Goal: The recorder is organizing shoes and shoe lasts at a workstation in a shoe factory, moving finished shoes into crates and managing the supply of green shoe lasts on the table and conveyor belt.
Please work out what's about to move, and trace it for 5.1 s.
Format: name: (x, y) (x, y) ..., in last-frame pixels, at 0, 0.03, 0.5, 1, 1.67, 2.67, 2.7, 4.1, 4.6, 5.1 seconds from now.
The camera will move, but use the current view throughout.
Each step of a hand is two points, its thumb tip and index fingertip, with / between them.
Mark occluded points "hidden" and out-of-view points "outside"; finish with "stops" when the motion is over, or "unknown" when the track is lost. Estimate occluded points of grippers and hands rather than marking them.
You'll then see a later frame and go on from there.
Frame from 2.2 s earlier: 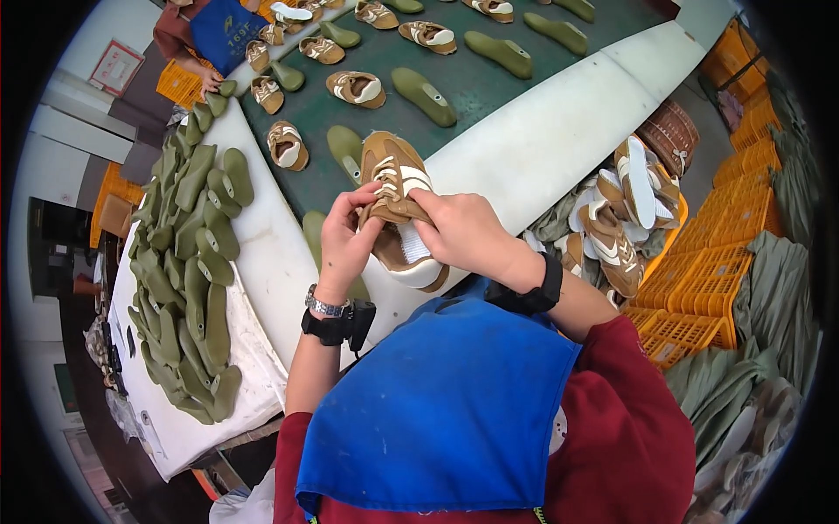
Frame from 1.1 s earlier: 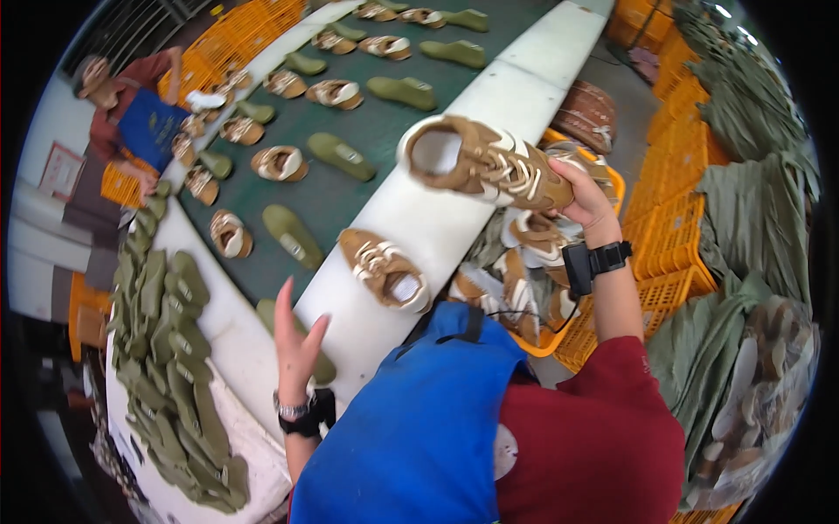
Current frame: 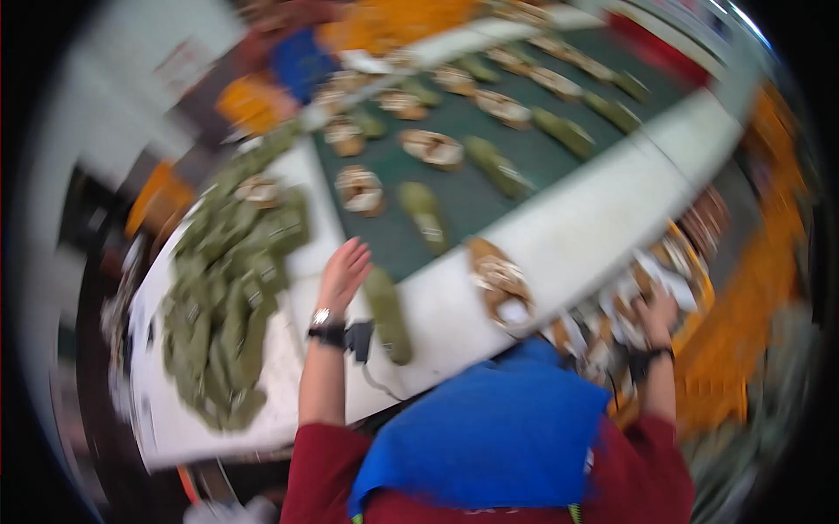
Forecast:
brown and white sneaker: (258, 191) (259, 184) (327, 159) (327, 159) (327, 159) hidden hidden hidden hidden hidden
brown and white sneaker: hidden hidden (643, 299) (520, 256) (467, 250) (536, 266) stops
brown and white sneaker: hidden hidden hidden hidden hidden (620, 232) (614, 229) (263, 206) (250, 217) (250, 217)
brown and white sneaker: hidden hidden hidden hidden hidden hidden hidden hidden (654, 265) (526, 262)
left hand: (342, 245)/(350, 242) (362, 253)/(369, 248) (471, 299)/(473, 276) (480, 271)/(478, 269) (448, 276)/(464, 279) (481, 323)/(479, 306) (485, 317)/(484, 302) (515, 326)/(519, 309) (494, 322)/(498, 295) (485, 283)/(498, 266)
right hand: (632, 299)/(648, 280) (631, 303)/(649, 284) (651, 285)/(649, 277) (553, 267)/(529, 257) (492, 311)/(485, 302) (625, 257)/(649, 226) (621, 258)/(653, 226) (609, 322)/(621, 307) (695, 263)/(689, 266) (591, 213)/(580, 218)

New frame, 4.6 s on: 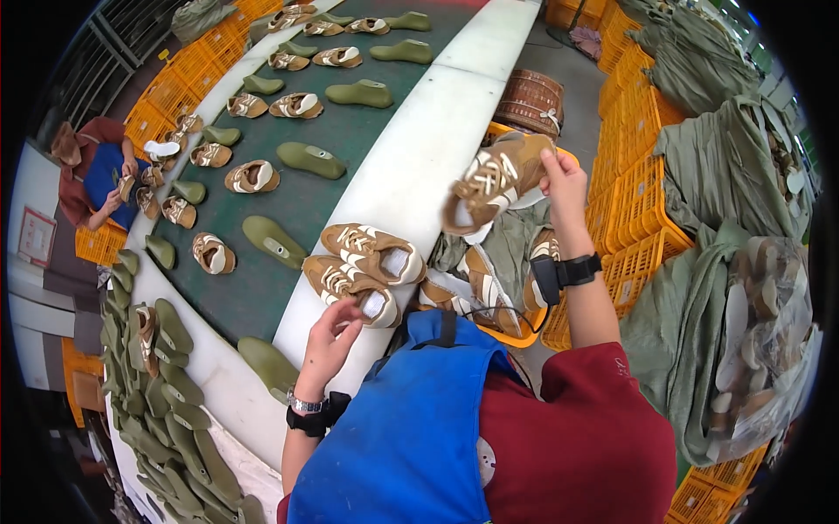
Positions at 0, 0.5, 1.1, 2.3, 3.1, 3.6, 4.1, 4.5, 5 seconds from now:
brown and white sneaker: (498, 181) (352, 256) (103, 377) hidden hidden hidden hidden hidden hidden
brown and white sneaker: hidden hidden hidden (337, 282) (288, 290) (277, 305) (141, 369) (147, 375) (147, 375)
brown and white sneaker: hidden hidden hidden hidden hidden hidden hidden (487, 284) (494, 215)
left hand: (362, 324)/(353, 297) (311, 301)/(329, 274) (196, 337)/(201, 326) (263, 284)/(265, 254) (190, 310)/(205, 291) (265, 327)/(276, 308) (227, 322)/(236, 314) (315, 308)/(319, 294) (344, 313)/(343, 293)
right hand: (541, 154)/(538, 160) (397, 172)/(390, 182) (528, 220)/(532, 210) (365, 281)/(326, 224) (326, 257)/(310, 277) (333, 319)/(306, 295) (525, 208)/(533, 191) (503, 277)/(519, 257) (511, 216)/(505, 202)

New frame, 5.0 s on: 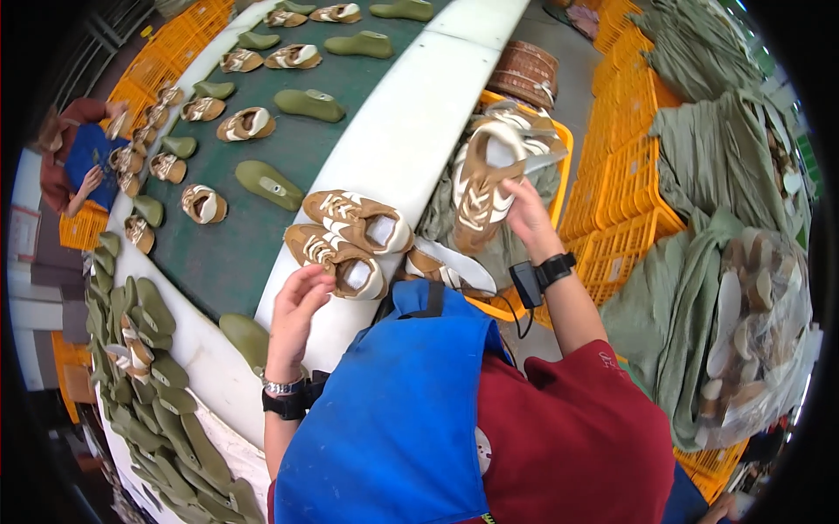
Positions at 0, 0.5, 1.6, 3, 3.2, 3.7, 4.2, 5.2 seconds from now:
brown and white sneaker: (485, 183) (309, 273) (272, 354) (125, 364) (137, 378) stops
brown and white sneaker: (450, 269) (450, 269) (450, 269) (450, 269) (450, 269) (455, 262) (418, 265) (305, 301)
left hand: (325, 285)/(324, 263) (291, 328)/(267, 292) (219, 414)/(212, 390) (207, 285)/(214, 274) (286, 292)/(290, 275) (323, 289)/(327, 273) (329, 271)/(332, 242) (309, 329)/(308, 334)
right hand: (503, 185)/(497, 171) (345, 167)/(323, 160) (307, 355)/(270, 364) (511, 255)/(528, 235) (484, 261)/(488, 239) (480, 273)/(482, 271) (459, 229)/(450, 227) (473, 185)/(473, 189)

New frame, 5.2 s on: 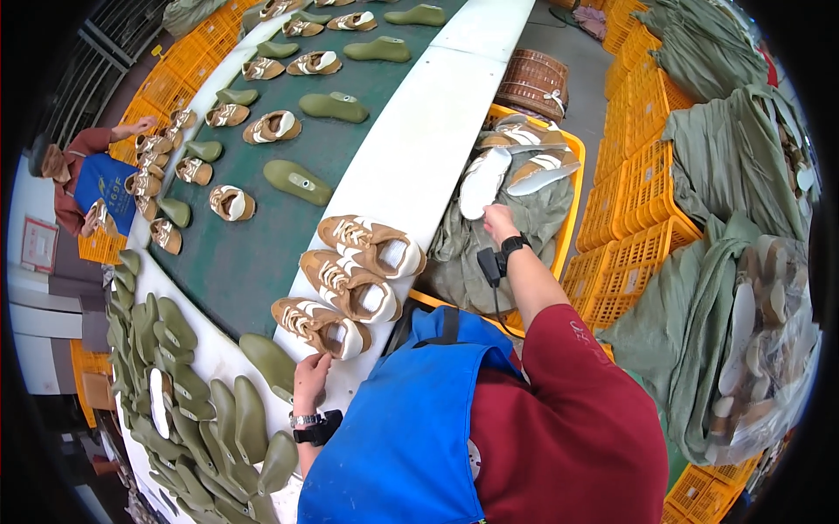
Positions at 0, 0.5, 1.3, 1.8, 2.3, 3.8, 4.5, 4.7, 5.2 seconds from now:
brown and white sneaker: (484, 182) (378, 279) (290, 232) (284, 237) (287, 240) (284, 299) (279, 336) (282, 355) (277, 335)
brown and white sneaker: (522, 136) (522, 136) (522, 136) (522, 136) (508, 154) (235, 286) (229, 313) (235, 320) (227, 314)
brown and white sneaker: (543, 172) (543, 172) (543, 172) (543, 172) (543, 172) (529, 181) (485, 139) (435, 156) (369, 203)
left hand: (326, 355)/(326, 358) (312, 313)/(280, 279) (303, 273)/(283, 249) (275, 285)/(262, 267) (253, 263)/(249, 257) (264, 346)/(246, 323) (264, 361)/(247, 336) (278, 365)/(256, 338) (279, 365)/(259, 345)
right hand: (481, 204)/(481, 208) (429, 244)/(411, 257) (359, 218)/(355, 199) (573, 168)/(581, 159) (534, 170)/(538, 160) (545, 167)/(543, 158) (527, 139)/(512, 136) (471, 162)/(458, 140) (383, 224)/(371, 220)

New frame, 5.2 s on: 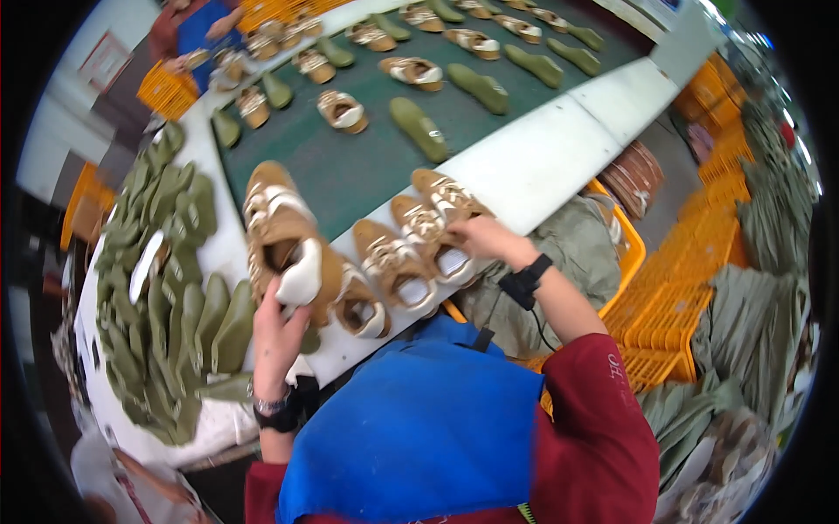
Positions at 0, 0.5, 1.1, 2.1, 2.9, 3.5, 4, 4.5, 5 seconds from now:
brown and white sneaker: (325, 282) (308, 293) (331, 285) (289, 299) (297, 308) (301, 314) (304, 315) (302, 318) (231, 248)
brown and white sneaker: (282, 236) (279, 221) (306, 210) (242, 249) (253, 253) (256, 261) (258, 259) (254, 264) (292, 219)
brown and white sneaker: hidden (598, 191) (613, 199) (481, 174) (519, 147) (504, 189) (551, 149) (537, 147) (324, 185)
left hand: (307, 309)/(296, 280) (296, 291)/(281, 265) (322, 278)/(301, 257) (275, 304)/(256, 276) (284, 311)/(267, 284) (287, 320)/(270, 290) (289, 318)/(274, 288) (289, 319)/(271, 289) (290, 284)/(290, 269)
right hand: (460, 229)/(450, 220) (602, 207)/(604, 192) (614, 225)/(625, 217) (510, 176)/(497, 160) (551, 168)/(545, 170) (512, 175)/(511, 167) (558, 157)/(536, 151) (544, 155)/(524, 152) (383, 213)/(370, 190)

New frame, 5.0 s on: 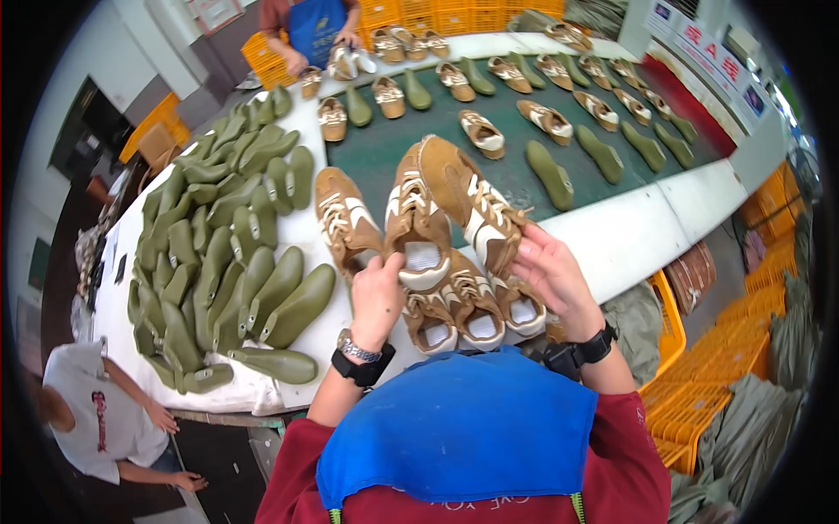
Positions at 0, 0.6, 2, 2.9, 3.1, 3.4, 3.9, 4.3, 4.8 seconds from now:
brown and white sneaker: (347, 223) (287, 258) (229, 173) stops
brown and white sneaker: (417, 220) (328, 188) hidden (270, 155) stops
brown and white sneaker: (472, 203) (393, 235) hidden (244, 197) stops
brown and white sneaker: hidden hidden (562, 346) (592, 296) (512, 284) (464, 273) (443, 245) (438, 248) (434, 239)
left hand: (395, 279)/(400, 265) (380, 297)/(360, 252) (291, 210)/(301, 186) (491, 314)/(501, 283) (475, 253)/(483, 234) (430, 245)/(427, 222) (424, 269)/(415, 235) (400, 253)/(394, 224) (356, 271)/(346, 245)
right hand: (522, 247)/(509, 223) (424, 285)/(422, 247) (579, 392)/(590, 384) (603, 324)/(591, 304) (530, 311)/(501, 307) (489, 287)/(478, 269) (460, 265)/(467, 232) (458, 263)/(453, 235) (447, 262)/(448, 245)

